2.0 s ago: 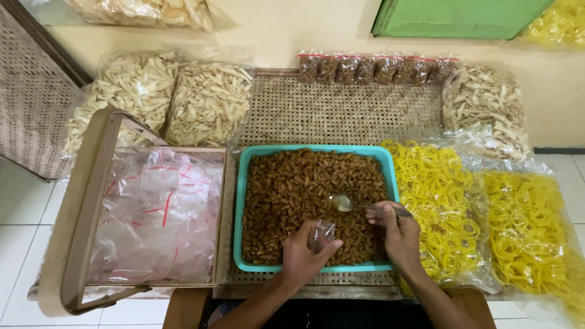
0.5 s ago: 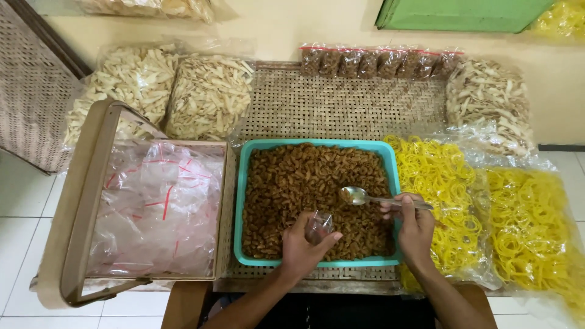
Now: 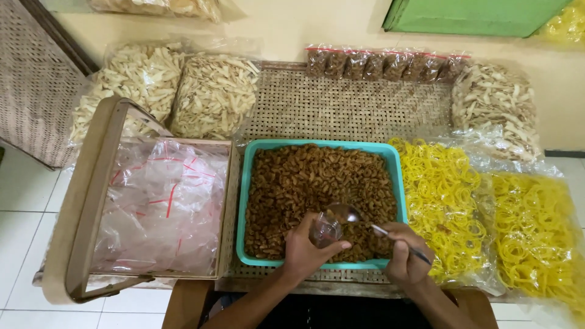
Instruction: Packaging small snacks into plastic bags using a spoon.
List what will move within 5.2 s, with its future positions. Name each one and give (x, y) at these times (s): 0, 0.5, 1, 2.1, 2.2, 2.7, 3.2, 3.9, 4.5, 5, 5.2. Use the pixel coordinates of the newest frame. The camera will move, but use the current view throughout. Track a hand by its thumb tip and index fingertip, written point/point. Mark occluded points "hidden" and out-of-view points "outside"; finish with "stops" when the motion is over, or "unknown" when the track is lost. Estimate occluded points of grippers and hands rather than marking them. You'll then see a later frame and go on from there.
metal spoon: (373, 227) (370, 206) (379, 208) (376, 204) (377, 203) (373, 235) (367, 208) (380, 223) (365, 211) (362, 212) (369, 209)
right hand: (398, 243)/(388, 236) (393, 203)/(382, 205) (410, 211)/(399, 210) (406, 203)/(393, 204) (408, 204)/(395, 204) (399, 250)/(389, 244) (389, 210)/(378, 210) (408, 232)/(397, 231) (388, 212)/(379, 213) (386, 211)/(376, 212) (395, 208)/(384, 209)

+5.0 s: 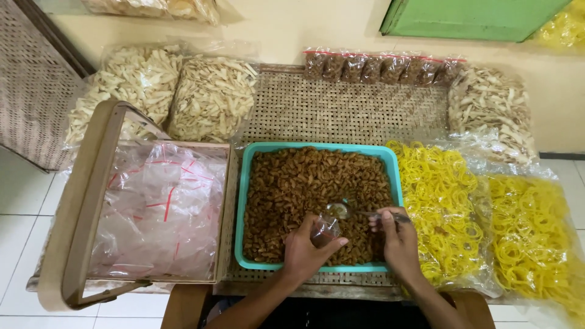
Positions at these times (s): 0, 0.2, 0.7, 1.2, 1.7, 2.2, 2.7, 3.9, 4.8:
metal spoon: (361, 214) (368, 211) (372, 233) (365, 209) (373, 208) (374, 221) (366, 211) (365, 212) (372, 236)
right hand: (385, 212)/(375, 214) (393, 210)/(383, 211) (399, 244)/(392, 242) (385, 210)/(374, 211) (403, 207)/(391, 208) (399, 235)/(391, 229) (390, 209)/(380, 211) (385, 209)/(374, 213) (400, 249)/(391, 243)

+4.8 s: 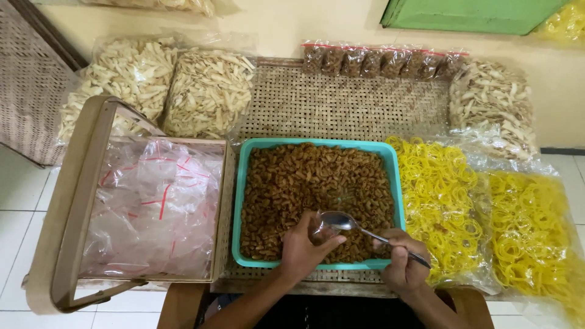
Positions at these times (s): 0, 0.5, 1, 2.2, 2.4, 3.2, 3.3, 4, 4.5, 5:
metal spoon: (370, 235) (368, 208) (373, 206) (375, 208) (374, 208) (362, 205) (362, 204) (377, 214) (367, 205) (374, 206)
left hand: (343, 239)/(322, 228) (341, 238)/(327, 226) (341, 238)/(326, 227) (343, 237)/(329, 224) (342, 237)/(329, 224) (343, 236)/(329, 225) (343, 236)/(329, 225) (343, 242)/(325, 226) (335, 240)/(323, 224) (341, 240)/(320, 213)
right hand: (399, 249)/(389, 243) (381, 210)/(371, 211) (401, 205)/(391, 207) (398, 204)/(390, 208) (397, 204)/(390, 207) (385, 206)/(375, 205) (387, 205)/(377, 204) (400, 227)/(392, 222) (392, 204)/(380, 205) (401, 206)/(392, 207)

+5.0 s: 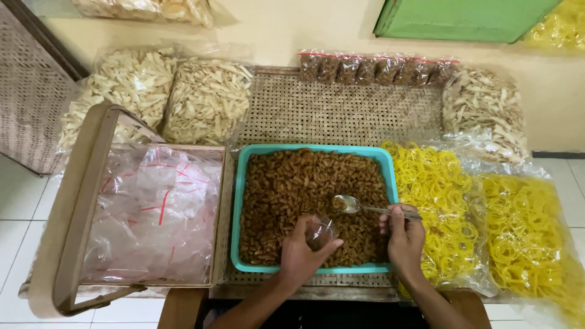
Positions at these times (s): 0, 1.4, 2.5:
metal spoon: (370, 209) (367, 209) (359, 212)
left hand: (339, 243)/(317, 217) (339, 246)/(318, 225) (332, 238)/(324, 230)
right hand: (396, 209)/(387, 210) (391, 209)/(379, 209) (381, 213)/(368, 212)

